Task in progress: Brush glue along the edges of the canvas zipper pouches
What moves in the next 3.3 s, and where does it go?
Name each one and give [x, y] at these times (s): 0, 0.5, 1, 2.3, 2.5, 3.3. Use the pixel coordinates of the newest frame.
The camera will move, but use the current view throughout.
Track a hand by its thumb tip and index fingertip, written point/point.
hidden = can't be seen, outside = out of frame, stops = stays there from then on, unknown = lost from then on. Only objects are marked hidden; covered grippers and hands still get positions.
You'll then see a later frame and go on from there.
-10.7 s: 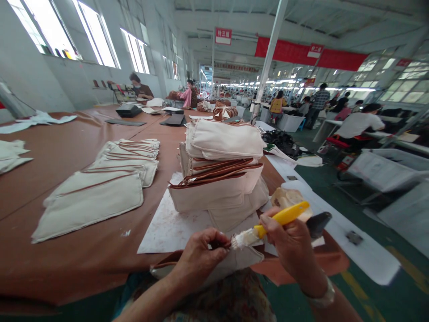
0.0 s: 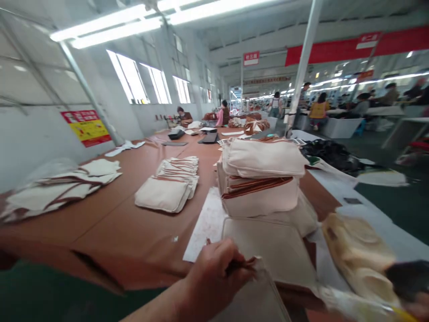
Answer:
cream canvas zipper pouch: [248, 300] [145, 194] [194, 198] stops
cream canvas zipper pouch: [271, 249] [271, 249] [262, 240] [262, 251] [258, 248] [259, 247]
left hand: [249, 269]/[238, 269] [173, 165]/[168, 173] [288, 296]/[292, 266] [321, 314]/[294, 282] [316, 304]/[288, 286] [318, 314]/[285, 292]

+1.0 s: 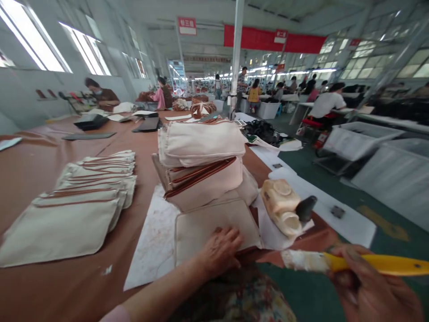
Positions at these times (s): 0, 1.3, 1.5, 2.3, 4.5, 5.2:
yellow-handled glue brush: [352, 263] [361, 282] outside outside hidden [319, 229]
cream canvas zipper pouch: [214, 231] [213, 275] [208, 274] [212, 276] hidden [221, 251]
left hand: [242, 270]/[242, 241] [263, 290]/[242, 268] [260, 282]/[237, 276] [261, 293]/[234, 285] unknown
right hand: [343, 249]/[340, 257] [329, 272]/[319, 274] [348, 299]/[339, 304] outside unknown

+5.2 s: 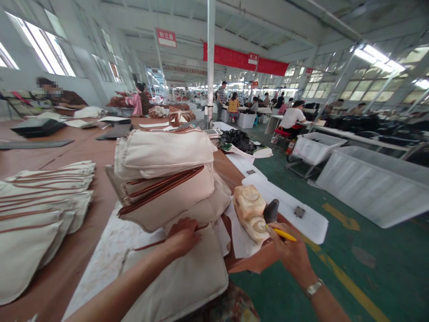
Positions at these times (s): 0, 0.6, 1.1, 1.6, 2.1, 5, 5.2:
yellow-handled glue brush: [278, 233] [294, 243] [274, 255] [260, 261] [296, 268] hidden [307, 280]
cream canvas zipper pouch: [178, 273] [173, 287] [175, 298] [176, 303] [154, 271] outside outside
left hand: [197, 237]/[196, 233] [193, 248]/[195, 241] [205, 259]/[206, 262] [209, 272]/[212, 274] [199, 302]/[210, 295] [190, 250]/[184, 249] [202, 254]/[195, 250]
right hand: [270, 232]/[266, 228] [287, 238]/[285, 239] [263, 249]/[261, 249] [254, 251]/[251, 254] [276, 260]/[271, 260] unknown

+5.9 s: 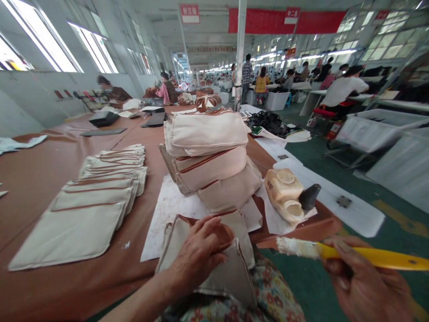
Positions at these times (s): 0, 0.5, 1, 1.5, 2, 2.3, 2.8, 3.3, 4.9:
yellow-handled glue brush: [349, 255] [342, 252] [314, 239] [295, 225] [291, 227] [308, 231] [345, 238] [391, 247] [309, 216]
cream canvas zipper pouch: [208, 264] [211, 260] [210, 259] [207, 264] [199, 258] [198, 256] [284, 271] [214, 261] [218, 266]
left hand: [224, 254]/[217, 252] [234, 234]/[235, 234] [242, 239]/[237, 239] [244, 249]/[240, 252] [249, 265]/[240, 261] [247, 266]/[234, 263] [294, 204]/[264, 215] [222, 210]/[212, 214] [259, 254]/[258, 257]
right hand: [336, 243]/[334, 245] [332, 242]/[327, 246] [308, 229]/[304, 233] [284, 217]/[282, 225] [286, 219]/[283, 226] [296, 223]/[292, 230] unknown

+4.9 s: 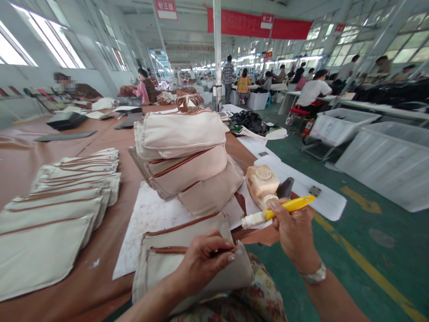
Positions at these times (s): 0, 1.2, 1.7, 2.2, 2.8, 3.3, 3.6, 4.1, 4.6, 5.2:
yellow-handled glue brush: [278, 210] hidden hidden [295, 233] [260, 219] [269, 219] [268, 239] [301, 237] [348, 227] [274, 221]
cream canvas zipper pouch: [198, 273] outside outside stops
cream canvas zipper pouch: [184, 235] [184, 235] [184, 235] [188, 258] [187, 278] [188, 286] [187, 292] [177, 310] [166, 288] [192, 252]
left hand: [234, 254]/[234, 257] outside [148, 213]/[150, 211] [218, 220]/[211, 231] [221, 246]/[222, 255] [225, 264]/[225, 268] [219, 265]/[216, 269] [219, 257]/[211, 260] [177, 166]/[187, 196] [209, 216]/[207, 217]

